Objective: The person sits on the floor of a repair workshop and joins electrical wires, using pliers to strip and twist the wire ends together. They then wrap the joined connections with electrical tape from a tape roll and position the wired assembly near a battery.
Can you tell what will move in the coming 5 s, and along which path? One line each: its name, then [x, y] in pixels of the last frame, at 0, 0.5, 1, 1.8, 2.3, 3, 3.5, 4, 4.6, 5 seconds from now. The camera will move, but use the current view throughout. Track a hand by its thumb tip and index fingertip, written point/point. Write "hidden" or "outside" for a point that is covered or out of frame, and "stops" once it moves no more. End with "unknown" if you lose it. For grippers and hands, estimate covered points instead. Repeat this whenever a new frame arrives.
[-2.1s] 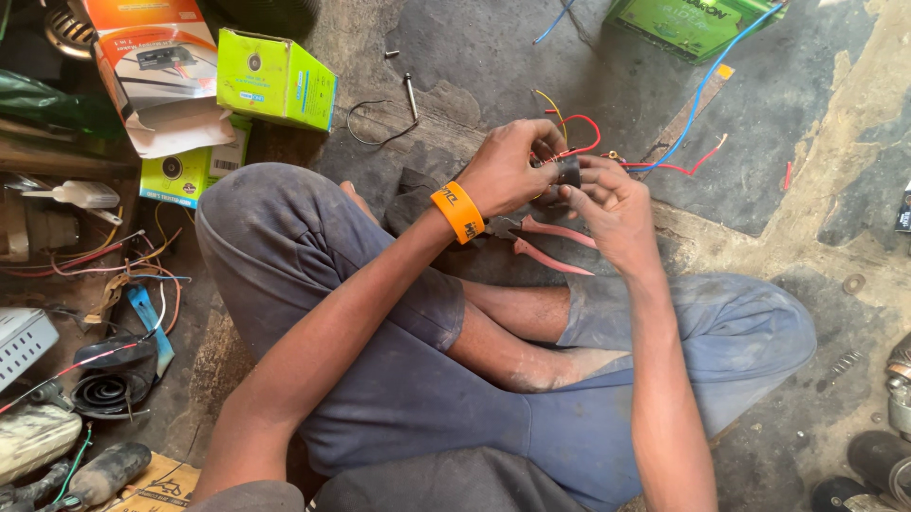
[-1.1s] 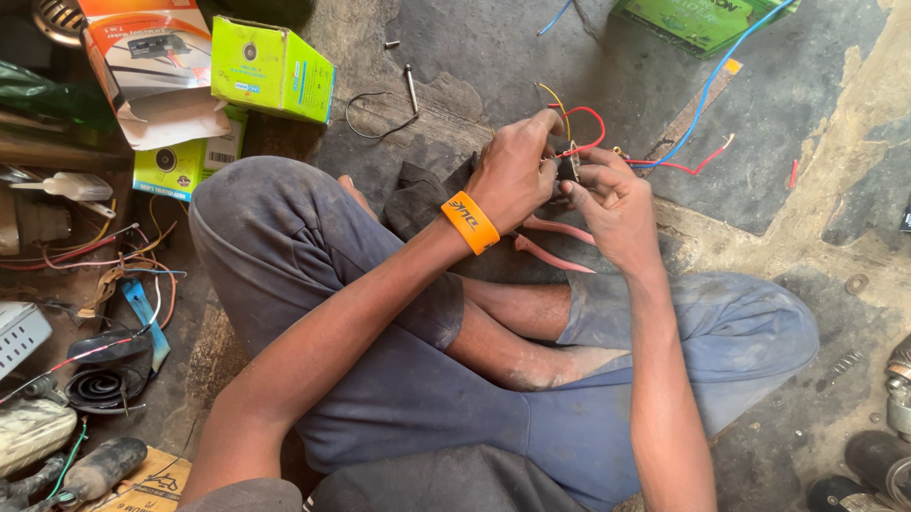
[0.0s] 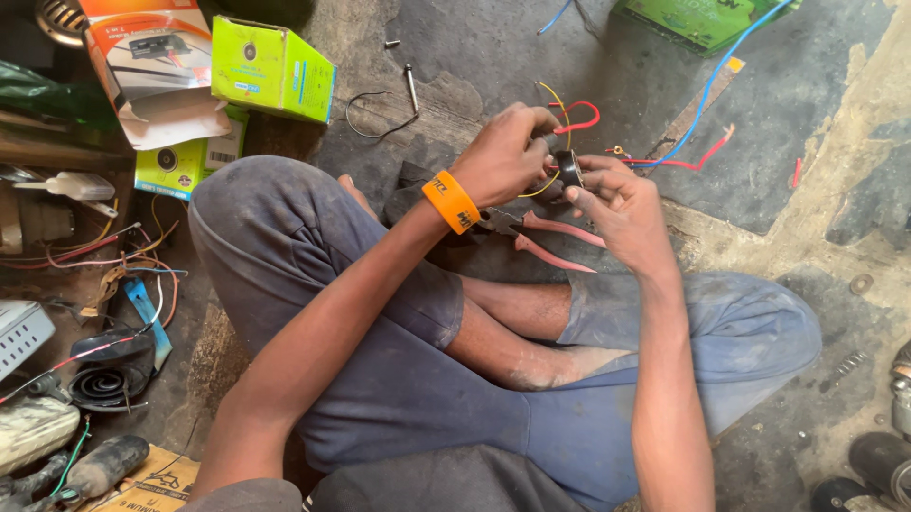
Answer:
black electrical tape roll: [568, 169] [565, 175] [565, 172] [569, 173] [570, 169] [578, 173] [571, 178] [574, 177] [594, 166] [609, 148]
switch assembly with red and yellow wires: [555, 145] [561, 158] [559, 157] [560, 156] [563, 148] [564, 149] [558, 154] [563, 151] [571, 151] [573, 157]
left hand: [538, 139]/[551, 127] [545, 165]/[541, 160] [544, 162]/[544, 129] [554, 157]/[554, 148] [561, 149]/[564, 136] [559, 142]/[572, 141] [559, 156]/[560, 153] [561, 147]/[563, 142] [557, 148]/[583, 138] [566, 164]/[583, 129]
right hand: [570, 194]/[565, 184] [566, 192]/[562, 180] [569, 192]/[565, 173] [574, 192]/[572, 171] [575, 188]/[573, 179] [581, 195]/[578, 187] [575, 202]/[574, 193] [578, 199]/[575, 195] [590, 199]/[592, 176] [630, 156]/[623, 134]

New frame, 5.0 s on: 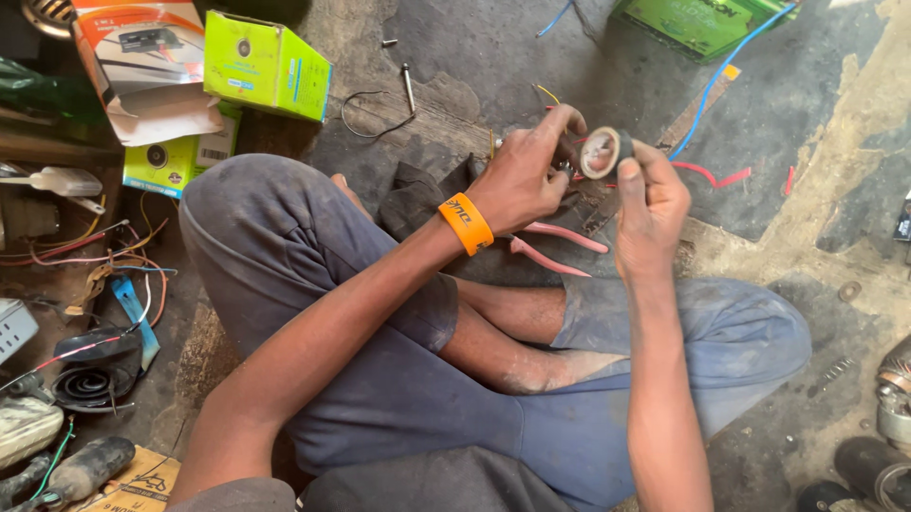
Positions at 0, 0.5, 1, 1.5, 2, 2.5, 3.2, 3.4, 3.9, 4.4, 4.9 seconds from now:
black electrical tape roll: [604, 152] [572, 189] [570, 187] [569, 184] [599, 160] [609, 152] [579, 151] [576, 160] [564, 186] [569, 187] [588, 155]
left hand: [561, 168]/[578, 133] [564, 159]/[578, 150] [560, 163]/[574, 119] [554, 149]/[556, 143] [575, 141]/[580, 152] [576, 167]/[582, 163] [565, 142]/[565, 145] [566, 156]/[566, 148] [556, 152]/[556, 147] [559, 153]/[570, 147] [560, 159]/[567, 130]
right hand: [624, 161]/[618, 139] [581, 188]/[606, 141] [592, 179]/[594, 146] [583, 176]/[580, 160] [613, 159]/[612, 140] [614, 159]/[631, 142] [597, 185]/[577, 173] [568, 188]/[576, 171] [567, 196]/[601, 152] [595, 202]/[607, 161] [582, 188]/[653, 115]

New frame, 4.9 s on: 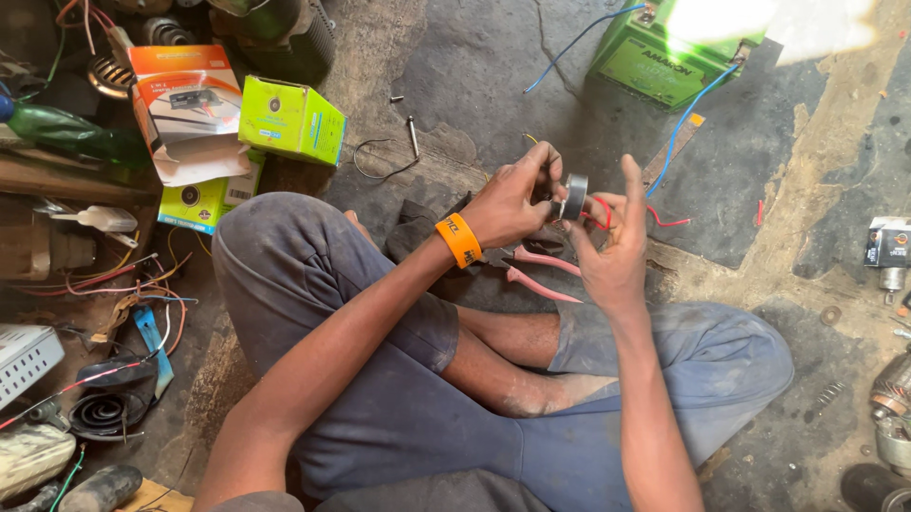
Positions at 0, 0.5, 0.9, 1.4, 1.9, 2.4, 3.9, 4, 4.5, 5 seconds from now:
black electrical tape roll: [574, 196] [559, 186] [545, 175] [555, 191] [557, 211] [569, 221] [564, 212] [564, 212] [537, 231] [579, 232]
left hand: [549, 199]/[554, 174] [556, 189]/[546, 199] [543, 176]/[538, 192] [550, 186]/[549, 206] [554, 197]/[555, 190] [554, 195]/[568, 188] [559, 212]/[568, 192] [556, 208]/[564, 197] [551, 201]/[552, 207] [563, 209]/[568, 211]
right hand: [570, 225]/[628, 161] [564, 231]/[606, 167] [586, 238]/[585, 199] [560, 221]/[555, 211] [563, 219]/[563, 213] [589, 218]/[577, 213] [565, 230]/[565, 215] [567, 229]/[562, 218] [570, 230]/[564, 212] [592, 220]/[590, 208]

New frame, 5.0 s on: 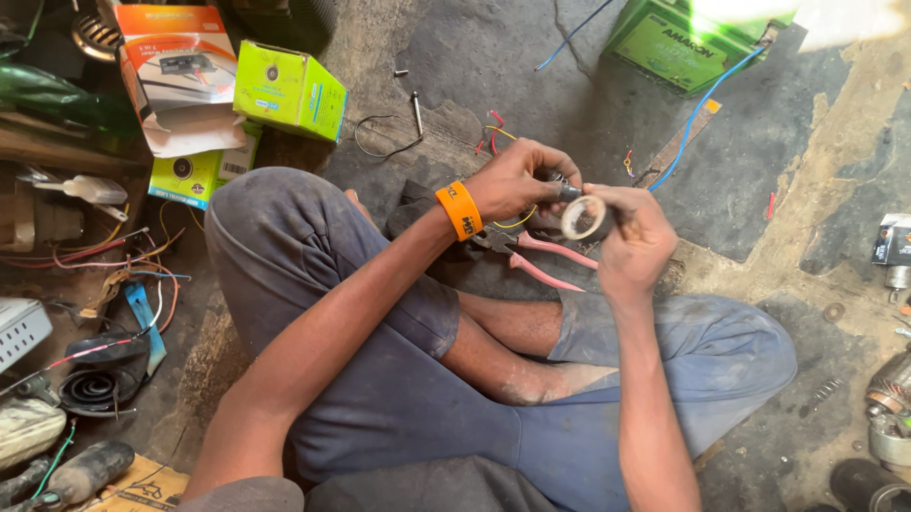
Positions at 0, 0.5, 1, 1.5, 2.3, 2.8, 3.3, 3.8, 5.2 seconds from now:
black electrical tape roll: [587, 219] [607, 191] [605, 190] [566, 217] [575, 199] [598, 161] [583, 173] [577, 198] [606, 187]
left hand: [571, 194]/[576, 196] [568, 195]/[576, 203] [576, 202]/[574, 205] [576, 196]/[583, 190] [562, 172]/[556, 168] [576, 174]/[573, 197] [568, 163]/[565, 142] [564, 180]/[571, 174] [578, 191]/[585, 190]
right hand: [601, 207]/[600, 195] [605, 191]/[609, 181] [604, 192]/[590, 193] [577, 214]/[566, 239] [594, 212]/[575, 199] [585, 201]/[605, 170] [588, 197]/[594, 181] [593, 205]/[588, 186] [602, 198]/[612, 171]

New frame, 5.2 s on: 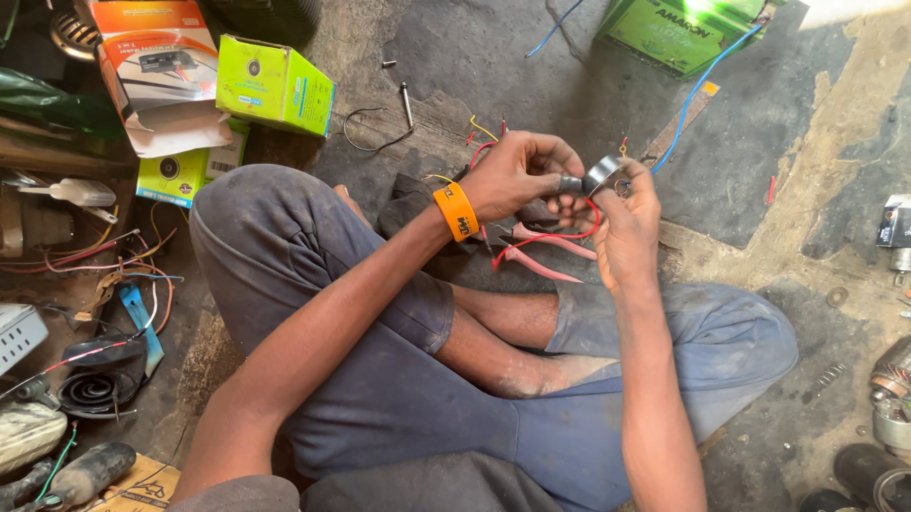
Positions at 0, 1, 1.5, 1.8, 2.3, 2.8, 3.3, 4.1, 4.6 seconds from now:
black electrical tape roll: [601, 175] [555, 181] [565, 182] [567, 186] [556, 207] [552, 206] [570, 209] [578, 182] [554, 204]
switch assembly with red and yellow wires: [568, 183] [557, 168] [564, 174] [572, 179] [558, 188] [551, 185] [559, 189] [553, 188] [561, 194]
left hand: [572, 180]/[580, 178] [560, 153]/[563, 157] [552, 186]/[565, 154] [549, 190]/[565, 152] [556, 208]/[563, 162] [555, 187]/[557, 185] [554, 184]/[564, 177] [548, 188]/[556, 181] [550, 189]/[554, 182]
right hand: [597, 186]/[607, 158] [561, 203]/[580, 161] [575, 194]/[576, 180] [575, 194]/[574, 188] [574, 196]/[566, 185] [601, 201]/[599, 197] [572, 220]/[571, 209] [566, 214]/[580, 196] [560, 217]/[560, 194]

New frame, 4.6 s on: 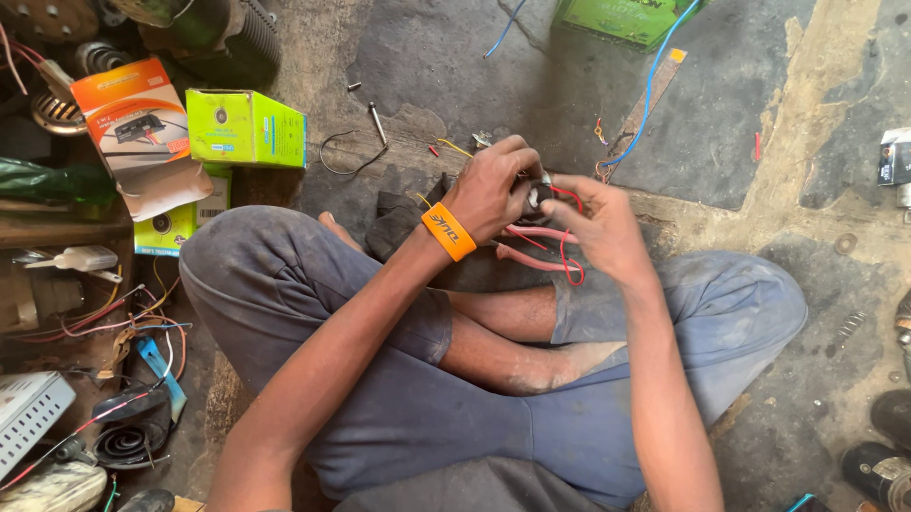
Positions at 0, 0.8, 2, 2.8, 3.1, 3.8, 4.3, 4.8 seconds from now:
black electrical tape roll: [538, 196] [548, 199] [553, 162] [542, 191] [538, 193] [540, 209] [546, 192] [534, 208]
switch assembly with red and yellow wires: [544, 185] [533, 177] [529, 161] [546, 180] [539, 180] [533, 188] [533, 179] [518, 178]
left hand: [531, 182]/[534, 174] [523, 172]/[528, 165] [531, 177]/[528, 143] [524, 195]/[534, 153] [526, 201]/[535, 163] [535, 207]/[548, 186] [537, 189]/[537, 172] [520, 189]/[509, 191]
right hand: [547, 207]/[543, 185] [564, 192]/[554, 192] [545, 203]/[541, 181] [551, 196]/[548, 189] [552, 195]/[552, 186] [583, 207]/[560, 183] [545, 195]/[535, 186] [524, 210]/[535, 213]

